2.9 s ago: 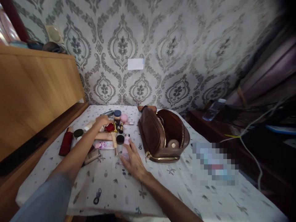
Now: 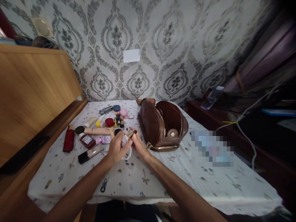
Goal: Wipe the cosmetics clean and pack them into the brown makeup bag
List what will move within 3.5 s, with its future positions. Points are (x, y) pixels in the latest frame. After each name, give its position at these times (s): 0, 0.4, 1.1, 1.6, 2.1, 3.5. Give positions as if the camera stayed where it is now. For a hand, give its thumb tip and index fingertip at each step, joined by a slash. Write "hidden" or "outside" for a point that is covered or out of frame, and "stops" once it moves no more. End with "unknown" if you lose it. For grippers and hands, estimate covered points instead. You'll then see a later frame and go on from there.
white cleaning wipe: (126, 146) (123, 145) (118, 139) (117, 142) (124, 136) (118, 142)
square gold and black compact: (131, 135) (129, 138) (121, 151) (127, 138) (131, 134) (126, 136)
left hand: (130, 139)/(127, 142) (127, 138)/(123, 148) (122, 131)/(119, 133) (116, 126)/(120, 128) (129, 136)/(125, 125) (120, 130)/(121, 129)
right hand: (133, 133)/(129, 127) (124, 151)/(126, 128) (120, 167)/(116, 141) (132, 131)/(124, 134) (138, 127)/(126, 130) (129, 136)/(129, 134)

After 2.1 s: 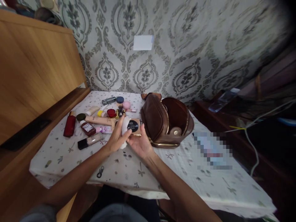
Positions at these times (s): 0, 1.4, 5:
white cleaning wipe: (125, 128) (119, 133) (127, 140)
left hand: (130, 128)/(127, 117) (121, 122)/(123, 120) (129, 128)/(126, 133)
right hand: (141, 121)/(128, 123) (130, 128)/(131, 127) (168, 118)/(165, 112)

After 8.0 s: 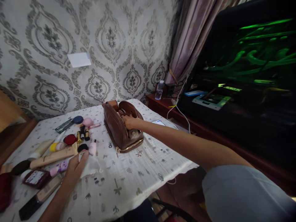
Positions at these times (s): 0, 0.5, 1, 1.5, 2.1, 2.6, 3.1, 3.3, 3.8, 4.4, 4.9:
white cleaning wipe: (90, 165) (91, 164) (91, 164) (91, 164) (88, 165) (89, 161) (64, 130) (56, 123) (62, 124) (76, 159) (82, 161)
clear green bottle: (64, 126) (64, 126) (64, 126) (64, 126) (64, 126) (64, 126) (64, 126) (64, 126) (64, 121) (82, 152) (87, 155)
left hand: (90, 151)/(88, 161) (90, 151)/(87, 161) (91, 152)/(89, 159) (90, 151)/(88, 161) (90, 151)/(88, 160) (89, 153)/(91, 159) (59, 127)/(62, 124) (58, 122)/(58, 120) (67, 126)/(63, 124) (74, 161)/(76, 151) (84, 161)/(81, 155)
right hand: (124, 125)/(120, 123) (127, 111)/(125, 115) (128, 148)/(134, 143) (130, 154)/(135, 144) unknown

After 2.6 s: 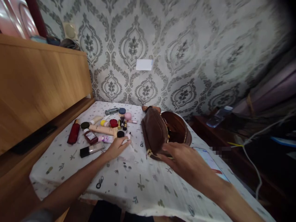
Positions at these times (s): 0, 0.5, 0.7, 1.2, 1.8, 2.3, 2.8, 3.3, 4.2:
white cleaning wipe: (128, 147) (114, 113) (109, 106) (111, 109) (117, 140) (119, 143) (125, 143) (114, 139) (124, 162)
clear green bottle: (112, 111) (112, 111) (112, 111) (114, 107) (126, 137) (128, 141) (126, 140) (124, 138) (129, 149)
left hand: (131, 140)/(128, 146) (112, 110)/(114, 109) (111, 106)/(111, 104) (113, 111)/(111, 109) (115, 140)/(118, 134) (121, 145)/(119, 138) (126, 146)/(126, 138) (120, 144)/(118, 138) (121, 152)/(118, 159)
right hand: (158, 154)/(161, 156) (122, 137)/(123, 141) (127, 134)/(125, 139) (127, 134)/(125, 140) (135, 132)/(132, 136) (133, 133)/(132, 139) (129, 137)/(129, 140) (132, 135)/(131, 137) (132, 136)/(131, 141)

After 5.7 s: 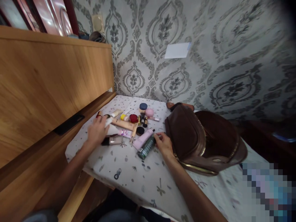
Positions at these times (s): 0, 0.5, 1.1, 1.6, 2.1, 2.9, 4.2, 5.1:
white cleaning wipe: (108, 122) (96, 129) (145, 180) (148, 185) (146, 169) (140, 158) (139, 150) (141, 155)
clear green bottle: (147, 147) (147, 148) (156, 148) (156, 148) (156, 148) (156, 148) (153, 149) (154, 150)
red bottle with gold cap: (99, 115) (98, 119) (160, 164) (162, 169) (160, 165) (169, 163) (171, 159) (165, 162)
left hand: (109, 126)/(108, 118) (99, 123)/(97, 120) (156, 162)/(157, 159) (162, 189)/(161, 172) (152, 176)/(148, 164) (147, 154)/(142, 166) (154, 153)/(153, 147) (153, 159)/(156, 146)
right hand: (154, 134)/(154, 137) (154, 136)/(152, 133) (163, 140)/(164, 148) (171, 141)/(172, 150) (173, 140)/(172, 150) (190, 162)/(187, 146) (174, 150)/(173, 150) (165, 156)/(165, 155)

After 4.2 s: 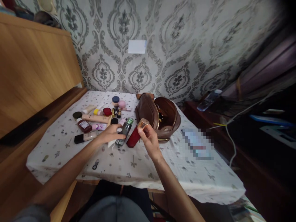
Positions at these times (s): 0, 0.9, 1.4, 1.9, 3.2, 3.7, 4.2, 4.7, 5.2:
white cleaning wipe: (114, 138) (116, 141) (118, 138) (117, 138) (115, 139) (124, 139) (142, 127) (159, 116) (149, 116)
clear green bottle: (124, 132) (124, 132) (125, 133) (125, 132) (122, 131) (127, 132) (133, 133) stops
red bottle with gold cap: (136, 135) (131, 138) (133, 138) (134, 137) (134, 131) (137, 129) (146, 139) (205, 121) (163, 104)
left hand: (126, 136)/(126, 132) (126, 141)/(128, 130) (125, 142)/(127, 134) (124, 143)/(127, 134) (124, 138)/(120, 137) (128, 131)/(129, 129) unknown
right hand: (138, 128)/(139, 129) (132, 134)/(133, 134) (129, 139)/(133, 136) (126, 143)/(128, 139) (128, 134)/(131, 129) (132, 133)/(133, 125) (155, 135)/(153, 129) (213, 120)/(217, 120) (161, 104)/(163, 98)

